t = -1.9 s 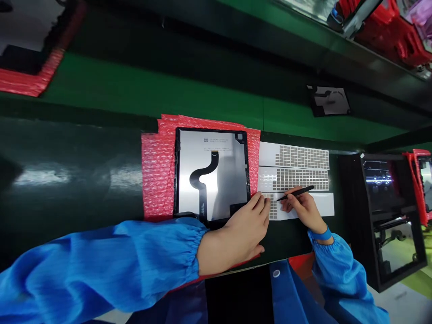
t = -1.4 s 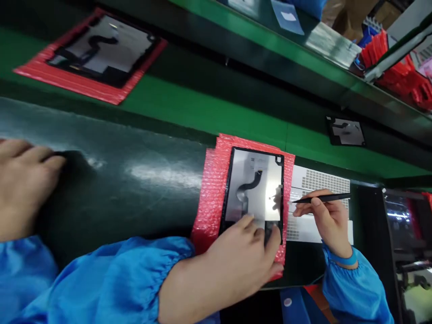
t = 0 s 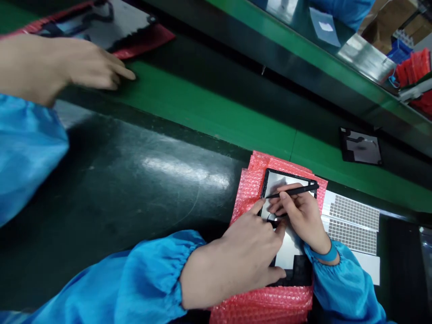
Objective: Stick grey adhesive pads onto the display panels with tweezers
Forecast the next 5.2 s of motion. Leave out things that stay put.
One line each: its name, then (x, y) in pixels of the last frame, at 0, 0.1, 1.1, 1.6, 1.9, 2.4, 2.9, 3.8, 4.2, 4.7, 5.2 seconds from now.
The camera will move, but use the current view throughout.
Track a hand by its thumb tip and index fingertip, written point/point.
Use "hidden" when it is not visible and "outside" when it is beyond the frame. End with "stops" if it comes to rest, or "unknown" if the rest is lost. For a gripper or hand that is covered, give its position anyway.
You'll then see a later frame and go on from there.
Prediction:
black tweezers: (292, 191) (295, 191) (370, 232) (351, 237) (329, 256) (336, 261) (375, 227) (346, 203) (362, 206) (345, 223) (333, 221)
display panel with flex cable: (289, 225) (289, 225) (291, 154) (280, 115) (266, 107) stops
display panel with flex cable: (361, 147) (361, 147) (361, 147) (361, 147) (301, 134) (301, 134) (252, 226) (284, 242) stops
red bubble-wrap sleeve: (285, 225) (285, 225) (300, 166) (292, 123) (238, 112) stops
left hand: (286, 272)/(281, 226) (285, 271)/(281, 228) (298, 131)/(283, 107) (302, 104)/(295, 96) (330, 126)/(321, 122) (341, 143)/(330, 141) (269, 292)/(241, 250) (317, 247)/(316, 213) (323, 244)/(319, 217) (304, 266)/(304, 245) (300, 261)/(303, 236)
right hand: (280, 192)/(276, 191) (283, 191)/(279, 190) (366, 226)/(355, 220) (343, 236)/(341, 228) (315, 257)/(328, 248) (328, 256)/(328, 247) (371, 222)/(357, 214) (344, 200)/(337, 200) (359, 203)/(349, 202) (340, 223)/(330, 221) (326, 223)/(318, 221)

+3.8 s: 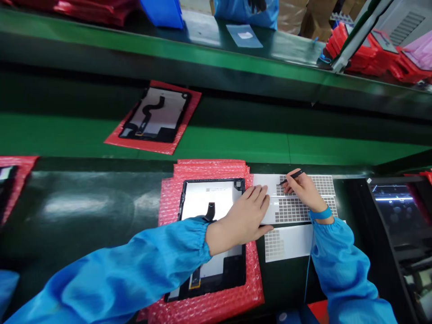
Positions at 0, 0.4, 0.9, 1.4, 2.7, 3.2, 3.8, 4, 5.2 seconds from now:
black tweezers: (292, 177) (300, 175) (271, 195) (265, 198) (307, 229) (302, 234) (305, 230) (305, 226) (199, 192)
left hand: (271, 228)/(267, 197) (273, 223)/(268, 199) (240, 247)/(241, 229) (241, 244)/(243, 220) (241, 238)/(241, 212) (274, 295)/(278, 249) (276, 301)/(280, 250) outside/(275, 267) (213, 264)/(215, 234)
right hand: (285, 175)/(287, 178) (293, 174)/(293, 176) (261, 196)/(261, 199) (255, 201)/(255, 202) (296, 230)/(294, 228) (291, 235)/(290, 235) (296, 231)/(296, 233) (295, 225)/(294, 229) (184, 198)/(193, 200)

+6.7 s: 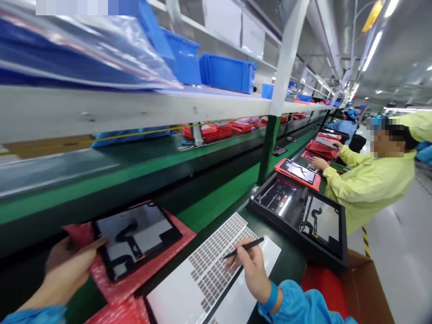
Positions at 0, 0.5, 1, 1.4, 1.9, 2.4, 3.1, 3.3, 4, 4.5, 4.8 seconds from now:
black tweezers: (244, 248) (308, 222) (298, 212) (287, 199) (209, 290) (209, 246) (201, 246) (200, 246) (154, 307) (157, 313) (159, 314)
display panel with flex cable: (102, 266) (109, 238) stops
display panel with flex cable: (278, 195) (278, 195) (285, 187) (252, 192) outside outside outside stops
red bubble-wrap sleeve: (92, 287) (101, 251) stops
right hand: (240, 244)/(237, 248) (299, 207)/(298, 212) (284, 189)/(282, 191) (277, 183)/(285, 200) (192, 322)/(205, 315) (198, 249)/(205, 254) (190, 253)/(198, 254) (189, 251)/(199, 252) (140, 315)/(151, 321) (144, 322)/outside outside

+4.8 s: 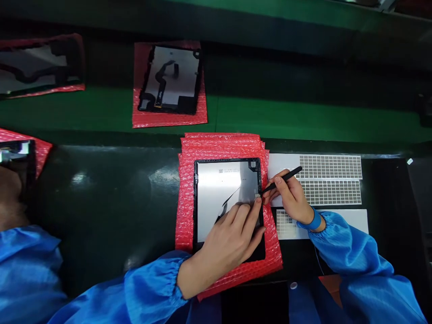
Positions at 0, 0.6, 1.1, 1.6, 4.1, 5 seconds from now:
black tweezers: (281, 180) (295, 175) (324, 221) (316, 222) (240, 164) (331, 176)
display panel with flex cable: (228, 209) (228, 209) (228, 209) (228, 209) (228, 209) (254, 172)
red bubble-wrap sleeve: (228, 212) (228, 212) (228, 212) (228, 212) (228, 212) (248, 179)
left hand: (261, 226)/(261, 200) (262, 223)/(261, 197) (280, 240)/(280, 212) (285, 271)/(288, 232) (200, 195)/(191, 193) (245, 136)/(229, 116)
right hand: (275, 177)/(271, 183) (291, 171)/(284, 177) (317, 221)/(311, 220) (308, 222)/(303, 223) (220, 165)/(228, 171) (336, 171)/(316, 171)

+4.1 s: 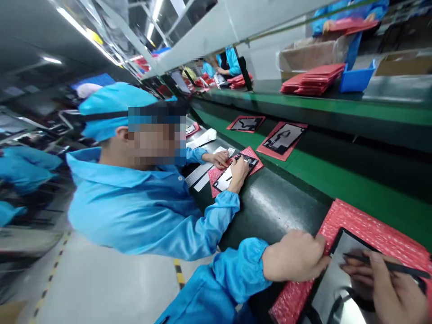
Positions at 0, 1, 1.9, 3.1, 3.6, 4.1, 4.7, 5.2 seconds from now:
black tweezers: (386, 265) outside outside outside outside outside outside outside
display panel with flex cable: (361, 288) (413, 293) (409, 192) stops
red bubble-wrap sleeve: (358, 274) (414, 309) outside stops
clear plastic bag: hidden hidden hidden hidden hidden (249, 206) (264, 226) (264, 226)
left hand: (332, 262)/(317, 249) (415, 245)/(389, 211) (330, 168)/(322, 163) unknown
right hand: (364, 250)/(354, 253) outside outside outside outside outside outside outside

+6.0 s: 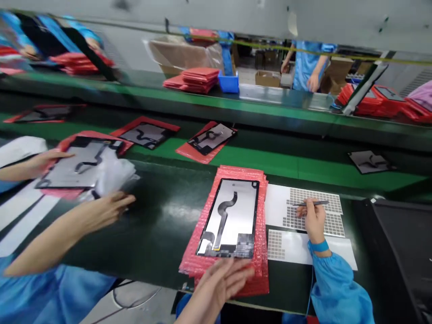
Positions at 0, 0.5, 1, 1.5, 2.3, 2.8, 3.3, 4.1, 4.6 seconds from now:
black tweezers: (311, 203) (299, 210) (298, 210) (288, 191) (268, 190) (268, 191) (299, 202) (303, 248) (303, 226)
left hand: (232, 259)/(235, 264) (286, 261)/(290, 232) (279, 263)/(281, 225) (273, 254)/(271, 234) (255, 237)/(255, 211) (255, 236)/(254, 207) (256, 230)/(254, 204) (268, 294)/(278, 262) (269, 286)/(273, 256)
right hand: (309, 198)/(305, 202) (293, 205)/(294, 211) (291, 206)/(292, 212) (285, 189)/(283, 196) (263, 188)/(262, 196) (262, 190)/(261, 197) (296, 202)/(292, 203) (294, 245)/(291, 252) (302, 222)/(298, 228)

